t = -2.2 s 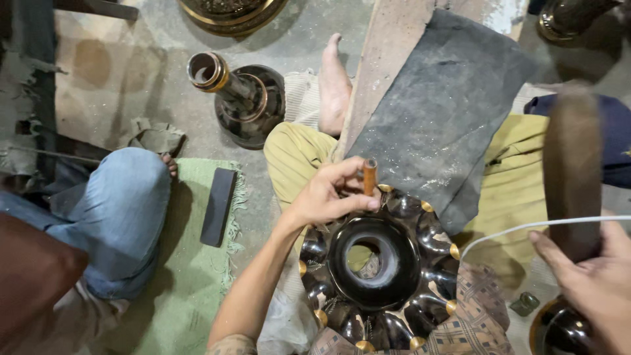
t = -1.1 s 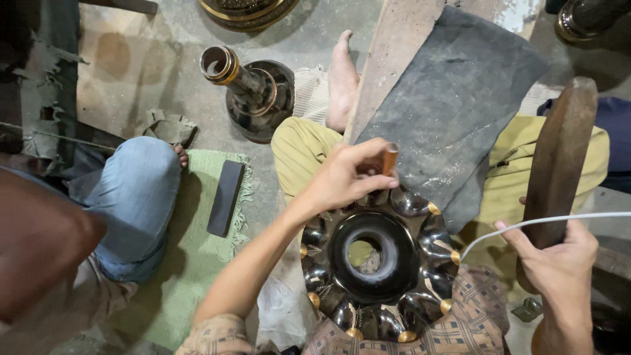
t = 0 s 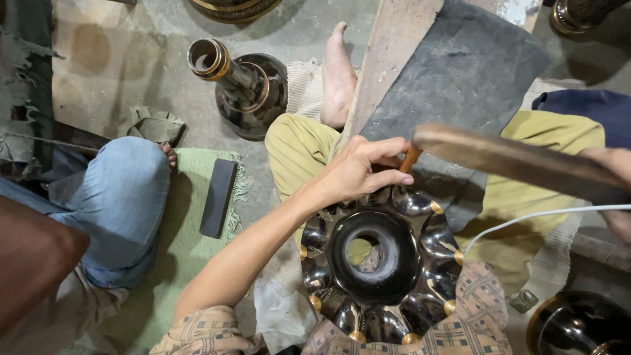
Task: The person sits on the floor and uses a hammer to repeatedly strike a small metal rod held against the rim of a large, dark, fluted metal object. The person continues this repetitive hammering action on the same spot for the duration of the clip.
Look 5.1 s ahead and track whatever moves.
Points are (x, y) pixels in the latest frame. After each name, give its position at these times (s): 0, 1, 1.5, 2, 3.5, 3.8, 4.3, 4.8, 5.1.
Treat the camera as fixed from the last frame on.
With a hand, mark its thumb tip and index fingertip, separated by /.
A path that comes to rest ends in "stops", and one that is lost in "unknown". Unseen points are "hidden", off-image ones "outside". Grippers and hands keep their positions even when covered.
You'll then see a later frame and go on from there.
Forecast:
small chisel with orange handle: (407, 164) (409, 170) (409, 172) (411, 172) (407, 182) (403, 174) (404, 156) (403, 168) (404, 169)
flat wooden mallet stick: (527, 166) (537, 165) (587, 136) (594, 144) (535, 196) (531, 197) (527, 175) (518, 169) (521, 173)
left hand: (412, 180)/(411, 155) (411, 187)/(414, 165) (411, 186)/(416, 161) (411, 188)/(415, 167) (406, 199)/(415, 178) (407, 190)/(412, 167) (407, 174)/(405, 144) (410, 182)/(404, 164) (411, 185)/(401, 170)
right hand: (567, 186)/(570, 166) (570, 205)/(566, 178) (569, 206)/(561, 182) (577, 215)/(568, 189) (571, 235)/(565, 208) (570, 226)/(565, 201) (568, 208)/(565, 194) (571, 189)/(566, 175) (574, 192)/(570, 177)

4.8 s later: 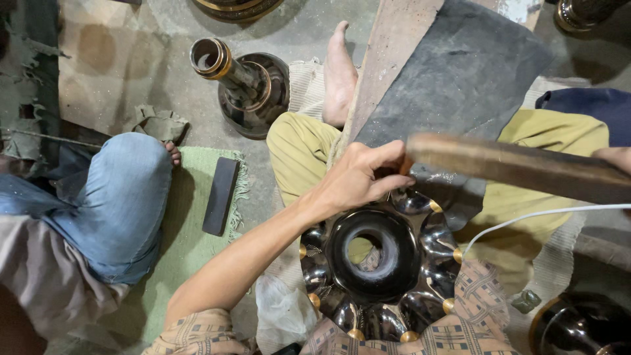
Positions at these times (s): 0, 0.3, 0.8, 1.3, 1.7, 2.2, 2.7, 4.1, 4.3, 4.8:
flat wooden mallet stick: (523, 169) (525, 173) (571, 115) (576, 125) (552, 152) (529, 174) (581, 111) (579, 126) (560, 154) (546, 171)
left hand: (412, 182)/(406, 163) (413, 184)/(403, 169) (415, 182)/(405, 165) (416, 184)/(406, 167) (416, 184)/(401, 169) (416, 185)/(404, 169) (414, 185)/(403, 171) (414, 187)/(398, 174) stops
right hand: (576, 189)/(571, 175) (579, 192)/(576, 177) (579, 186)/(574, 171) (581, 186)/(574, 170) (580, 184)/(572, 168) (583, 187)/(575, 171) (586, 189)/(579, 173) (586, 204)/(576, 185) (587, 206)/(577, 187) (586, 210)/(576, 190)

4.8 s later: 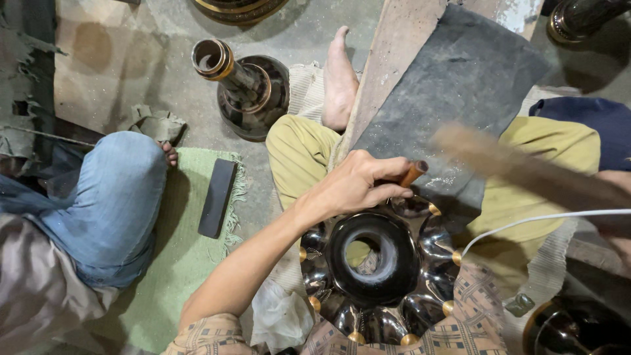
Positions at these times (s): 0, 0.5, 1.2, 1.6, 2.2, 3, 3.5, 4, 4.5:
small chisel with orange handle: (409, 177) (409, 180) (405, 166) (411, 170) (415, 175) (422, 179) (418, 173) (419, 181) (421, 180)
flat wooden mallet stick: (537, 177) (527, 190) (540, 184) (539, 181) (624, 197) (531, 202) (599, 195) (528, 208) (588, 216)
left hand: (410, 194)/(399, 181) (408, 197)/(398, 184) (403, 182)/(411, 148) (408, 184)/(425, 155) (414, 189)/(434, 162) (416, 191)/(436, 164) (416, 189)/(433, 158) (414, 192)/(432, 168) (416, 192)/(432, 167)
right hand: (576, 216)/(567, 197) (568, 229)/(565, 214) (532, 232)/(559, 203) (525, 223)/(557, 197) (553, 245)/(571, 212) (577, 253)/(574, 207) (581, 245)/(582, 215) (584, 245)/(573, 210) (585, 241)/(601, 199)

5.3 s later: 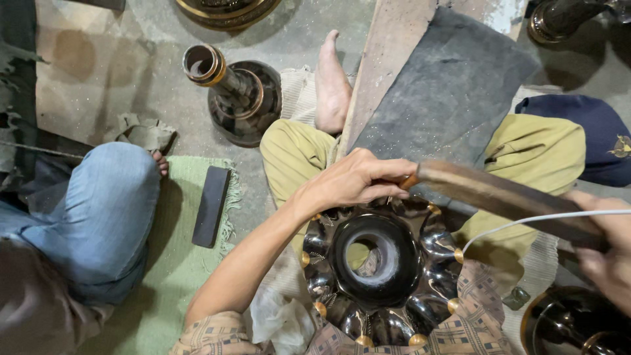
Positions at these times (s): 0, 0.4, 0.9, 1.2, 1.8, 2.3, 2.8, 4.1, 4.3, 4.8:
small chisel with orange handle: (408, 182) (407, 181) (408, 183) (407, 185) (406, 184) (404, 186) (379, 168) (382, 163) (388, 159) (393, 164)
flat wooden mallet stick: (513, 203) (581, 210) (541, 199) (510, 207) (562, 197) (560, 199) (517, 193) (512, 166) (483, 173) (521, 146)
left hand: (406, 196)/(419, 174) (404, 196)/(419, 169) (405, 197)/(421, 170) (405, 200)/(418, 174) (403, 201)/(415, 174) (401, 203)/(412, 178) (385, 190)/(384, 170) (387, 182)/(388, 157) (391, 181)/(392, 151) (396, 184)/(396, 161)
right hand: (567, 238)/(570, 203) (567, 236)/(569, 202) (564, 240)/(564, 207) (560, 241)/(558, 208) (565, 246)/(559, 214) (556, 248)/(556, 218) (531, 241)/(539, 208) (496, 214)/(515, 189) (516, 220)/(525, 189) (550, 196)/(556, 164)

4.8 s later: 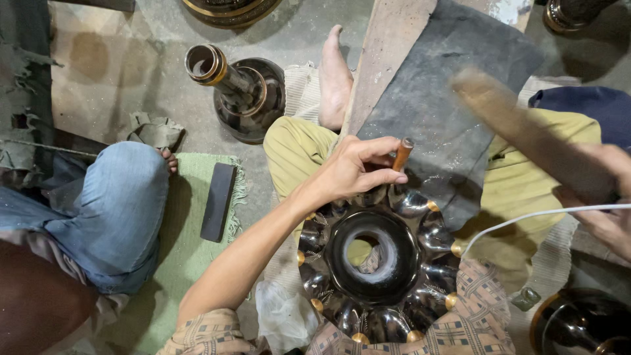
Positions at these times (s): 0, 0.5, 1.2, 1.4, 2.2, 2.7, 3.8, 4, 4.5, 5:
small chisel with orange handle: (400, 160) (404, 166) (405, 177) (403, 182) (404, 187) (398, 173) (397, 162) stops
flat wooden mallet stick: (537, 140) (550, 152) (593, 143) (524, 192) (552, 193) (520, 192) (526, 122) (527, 134) (516, 148) (515, 151)
left hand: (403, 180)/(403, 156) (408, 184)/(410, 160) (407, 195)/(405, 176) (405, 199)/(407, 181) (402, 203)/(411, 185) (404, 187)/(405, 169) (402, 178)/(393, 158) (403, 177)/(395, 157) (404, 176)/(396, 155) (404, 179)/(398, 162)
right hand: (568, 192)/(576, 158) (571, 185)/(569, 165) (570, 209)/(569, 181) (573, 216)/(571, 184) (570, 227)/(567, 200) (561, 233)/(559, 200) (560, 177)/(554, 152) (560, 177)/(555, 153) (562, 179)/(556, 156) (565, 175)/(560, 153)

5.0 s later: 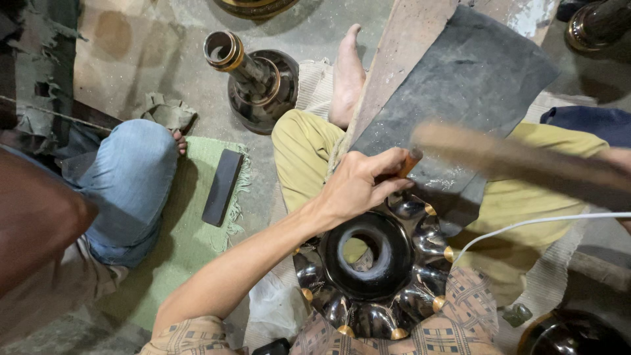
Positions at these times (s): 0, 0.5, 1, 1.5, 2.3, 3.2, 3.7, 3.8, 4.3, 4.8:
flat wooden mallet stick: (525, 168) (526, 168) (532, 167) (541, 151) (557, 149) (519, 188) (518, 183) (526, 180) (522, 201) (578, 192)
left hand: (409, 184)/(404, 166) (411, 183)/(403, 165) (410, 183)/(403, 167) (409, 185)/(401, 169) (407, 189)/(401, 171) (405, 189)/(395, 174) (406, 191)/(395, 176) (405, 192)/(395, 178) (405, 185)/(401, 168) (403, 180)/(415, 151)
right hand: (574, 197)/(571, 174) (575, 197)/(572, 175) (580, 196)/(577, 175) (576, 198)/(571, 176) (582, 212)/(575, 187) (585, 213)/(576, 186) (577, 216)/(569, 196) (579, 215)/(572, 193) (576, 239)/(579, 201) (527, 243)/(549, 242)

